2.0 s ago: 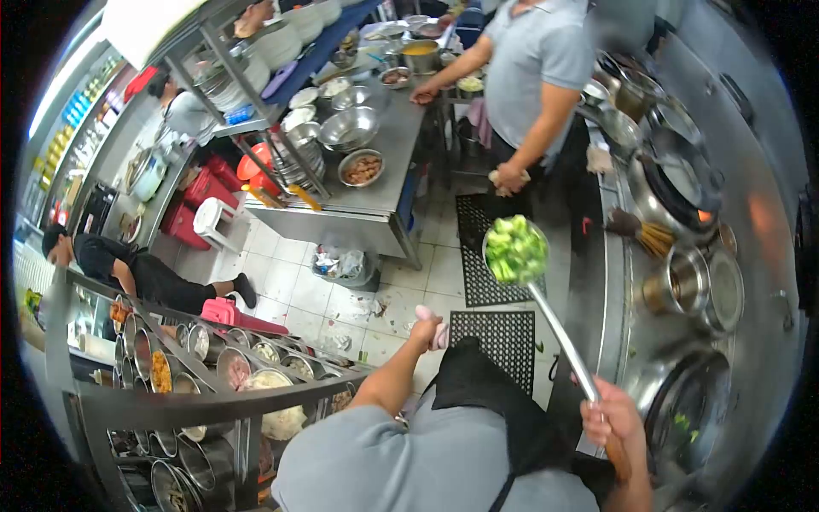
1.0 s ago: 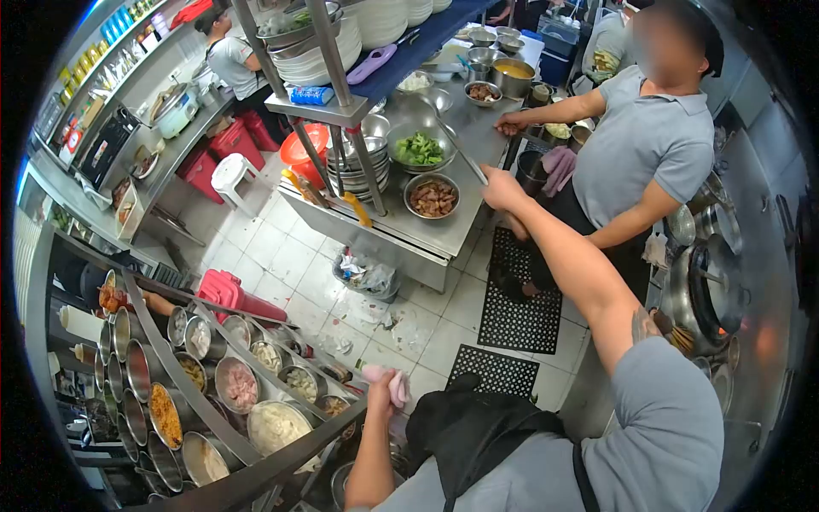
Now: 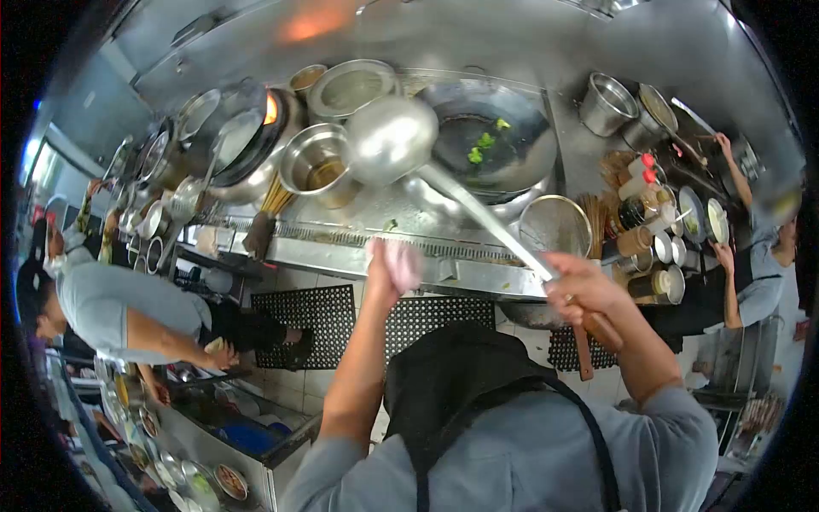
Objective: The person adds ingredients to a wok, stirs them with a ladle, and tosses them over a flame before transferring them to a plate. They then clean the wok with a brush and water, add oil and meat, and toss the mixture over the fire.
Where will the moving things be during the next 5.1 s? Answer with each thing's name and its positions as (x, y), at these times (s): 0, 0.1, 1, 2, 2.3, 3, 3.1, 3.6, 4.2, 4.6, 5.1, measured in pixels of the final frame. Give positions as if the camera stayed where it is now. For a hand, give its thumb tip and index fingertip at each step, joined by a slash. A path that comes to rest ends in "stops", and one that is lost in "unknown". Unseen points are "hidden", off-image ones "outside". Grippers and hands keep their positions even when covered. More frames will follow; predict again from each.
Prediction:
long steel ladle with wooden handle: (467, 205) (558, 172) (528, 173) (541, 147) (588, 164) (528, 149) (538, 152) (411, 263) (186, 470) (199, 470) (303, 290)
pink cloth: (399, 262) (456, 204) (485, 202) (472, 200) (482, 199) (470, 194) (473, 198) (378, 344) (366, 492) (352, 488) (338, 453)
left hand: (376, 240)/(403, 242) (431, 182)/(452, 188) (477, 189)/(482, 189) (475, 184)/(480, 185) (480, 184)/(486, 184) (469, 178)/(472, 179) (472, 182)/(476, 184) (378, 326)/(388, 330) (352, 493)/(356, 486) (338, 491)/(341, 483) (327, 441)/(333, 442)
right hand: (548, 291)/(526, 260) (596, 258)/(584, 230) (562, 212)/(554, 192) (557, 179)/(554, 178) (605, 207)/(601, 205) (552, 188)/(542, 182) (566, 199)/(554, 191) (533, 287)/(504, 273) (204, 453)/(197, 454) (205, 470)/(208, 472) (384, 325)/(368, 314)

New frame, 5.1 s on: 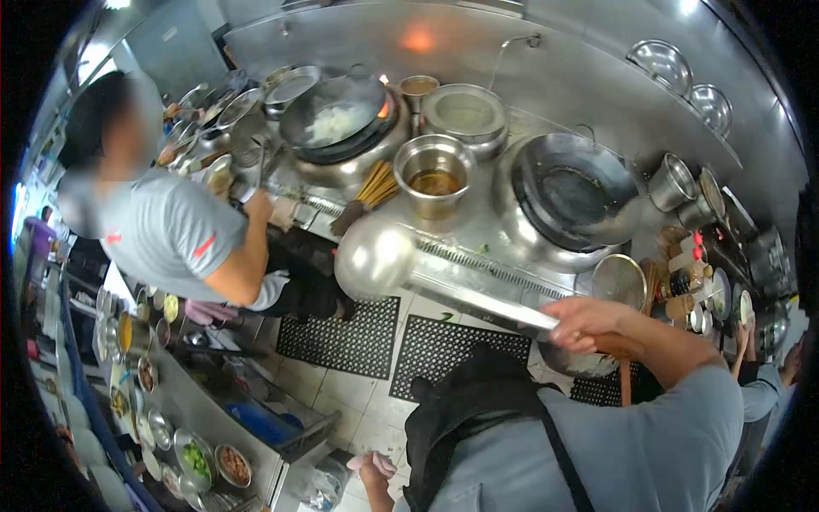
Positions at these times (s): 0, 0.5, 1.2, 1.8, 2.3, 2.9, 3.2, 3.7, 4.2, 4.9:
long steel ladle with wooden handle: (467, 297) (505, 124) (594, 139) (627, 231) (633, 257) (667, 267) (660, 261) (518, 245) (458, 279) (475, 252)
pink cloth: (375, 463) (417, 404) (391, 357) (476, 296) (501, 288) stops
bamboo wok brush: (651, 288) (651, 288) (651, 288) (651, 288) (651, 288) (651, 288) (651, 288) (651, 288) (649, 304) (671, 293)
left hand: (368, 450)/(374, 452) (408, 389)/(416, 392) (385, 343)/(393, 345) (481, 282)/(485, 288) (547, 329)/(538, 328) (569, 340)/(573, 342) (554, 344)/(549, 345) (503, 315)/(496, 316) (451, 326)/(454, 332) (511, 247)/(509, 257)
right hand: (556, 338)/(527, 329) (507, 148)/(508, 148) (613, 139)/(605, 145) (635, 278)/(641, 255) (628, 313)/(637, 299) (659, 308)/(666, 297) (647, 312)/(657, 296) (513, 306)/(515, 284) (643, 333)/(656, 327) (663, 341)/(674, 330)

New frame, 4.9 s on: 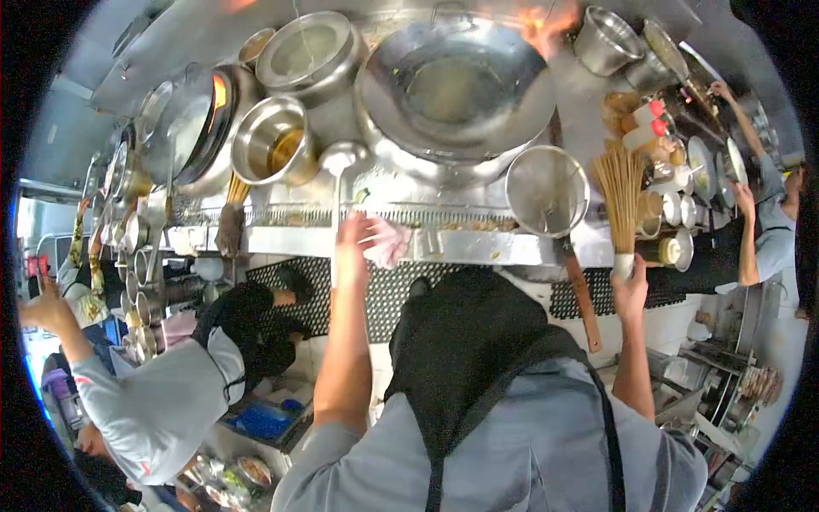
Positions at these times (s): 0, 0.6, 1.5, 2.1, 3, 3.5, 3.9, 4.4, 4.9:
bamboo wok brush: (621, 205) (467, 74) (439, 78) (457, 106) (447, 67) (448, 63) (452, 60) (488, 86) (527, 55)
left hand: (351, 214)/(366, 216) (430, 152)/(438, 160) (479, 165)/(462, 166) (479, 166)/(463, 165) (469, 175)/(457, 155) (390, 301)/(380, 292) (470, 264)/(475, 271) (495, 245)/(506, 247) (420, 147)/(435, 145)
right hand: (617, 270)/(634, 251) (496, 98)/(497, 90) (473, 96)/(475, 97) (492, 115)/(494, 111) (480, 85)/(482, 83) (474, 82)/(481, 78) (480, 78)/(484, 75) (498, 99)/(499, 89) (556, 102)/(566, 84)

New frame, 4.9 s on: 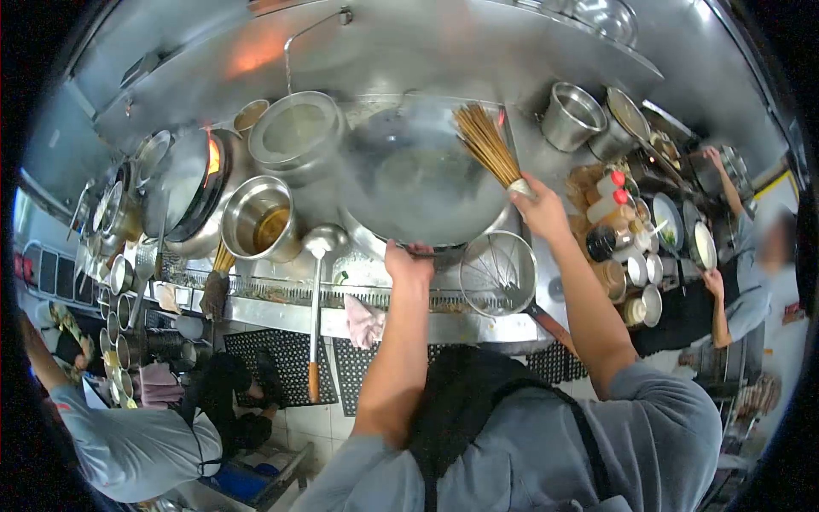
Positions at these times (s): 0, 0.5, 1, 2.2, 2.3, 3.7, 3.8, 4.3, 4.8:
long steel ladle with wooden handle: (316, 301) (316, 301) (316, 301) (316, 301) (316, 301) (316, 301) (318, 284) (301, 313) (309, 306)
large dark wok: (425, 173) (427, 175) (429, 181) (499, 177) (495, 170) (426, 175) stops
bamboo wok brush: (491, 150) (520, 209) (521, 175) (555, 171) (536, 159) (554, 248) (553, 248) (549, 256) (549, 256)
left hand: (394, 238)/(407, 236) (410, 248)/(413, 245) (402, 247)/(410, 251) (457, 259)/(454, 275) (438, 241)/(441, 264) (413, 262)/(397, 247) (355, 291)/(339, 279) (311, 375)/(308, 376) (317, 379)/(317, 383)
right hand: (515, 196)/(525, 176) (540, 261)/(552, 240) (537, 217)/(547, 201) (550, 213)/(568, 202) (535, 207)/(553, 197) (551, 286)/(568, 272) (548, 287)/(564, 273) (500, 335)/(492, 331) (440, 366)/(443, 369)

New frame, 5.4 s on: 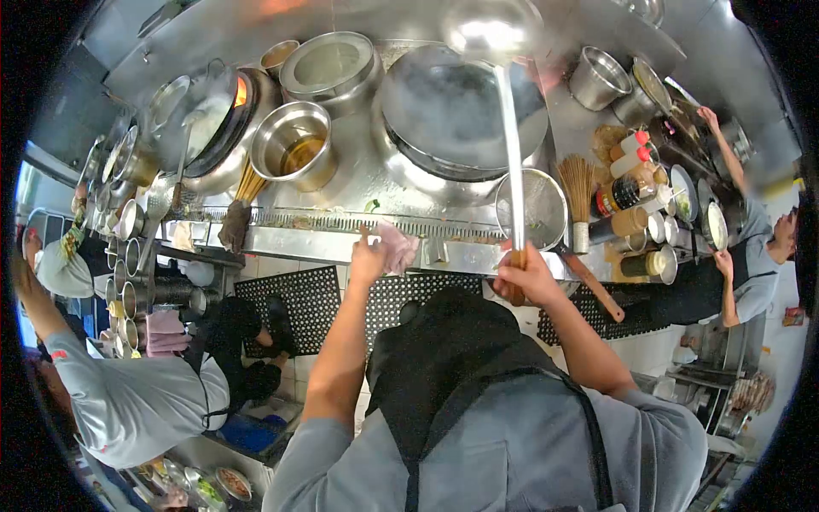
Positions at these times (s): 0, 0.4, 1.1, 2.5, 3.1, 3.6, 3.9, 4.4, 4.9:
long steel ladle with wooden handle: (512, 147) (523, 137) (397, 154) (384, 146) (378, 152) (385, 151) (376, 155) (363, 154) (375, 147)
bamboo wok brush: (578, 198) (578, 198) (584, 186) (499, 108) (514, 107) (493, 140) (506, 68) (454, 103) (504, 103)
left hand: (386, 243)/(368, 233) (525, 281)/(519, 246) (432, 282)/(429, 274) (406, 291)/(401, 283) (405, 292)/(400, 284) (412, 291)/(406, 282) (408, 295)/(403, 286) (403, 290)/(396, 283) (410, 283)/(406, 276)
right hand: (500, 269)/(503, 252) (517, 225)/(516, 221) (587, 224)/(588, 230) (525, 127)/(517, 124) (540, 128)/(520, 116) (551, 123)/(532, 108) (556, 101)/(537, 80) (483, 137)/(472, 115) (530, 126)/(532, 114)

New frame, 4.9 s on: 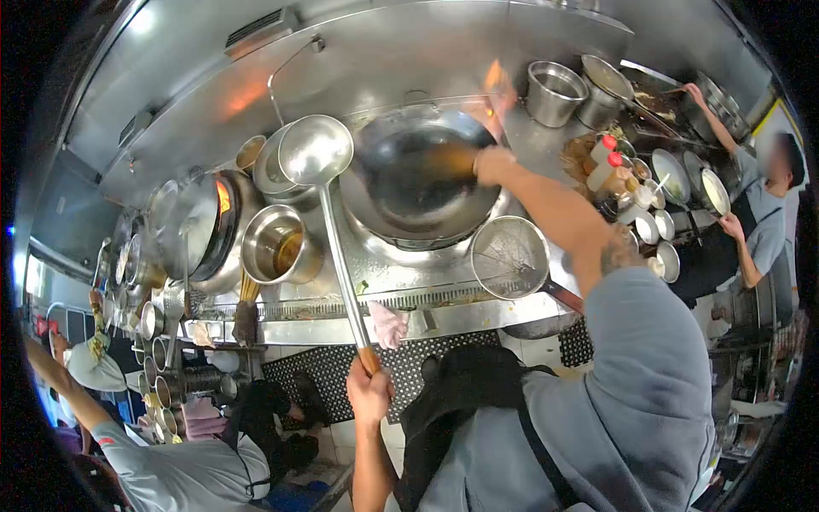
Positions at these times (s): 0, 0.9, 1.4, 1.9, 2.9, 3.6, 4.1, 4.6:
long steel ladle with wooden handle: (337, 250) (460, 199) (299, 250) (293, 254) (463, 180) (505, 220) (445, 317) (356, 386)
large dark wok: (422, 175) (422, 175) (422, 175) (422, 175) (422, 175) (405, 190) (387, 210) (387, 210)
bamboo wok brush: (454, 163) (559, 239) stops
left hand: (384, 370)/(381, 364) (490, 303)/(488, 300) (334, 440)/(341, 437) (346, 477)/(352, 475) (377, 385)/(362, 380) (442, 274)/(435, 263) outside outside
right hand: (484, 179)/(484, 164) (472, 270)/(467, 261) (337, 255)/(343, 253) (333, 251)/(332, 247) (526, 215)/(506, 187) (536, 280)/(531, 270) (506, 367)/(506, 340) (408, 437)/(413, 429)

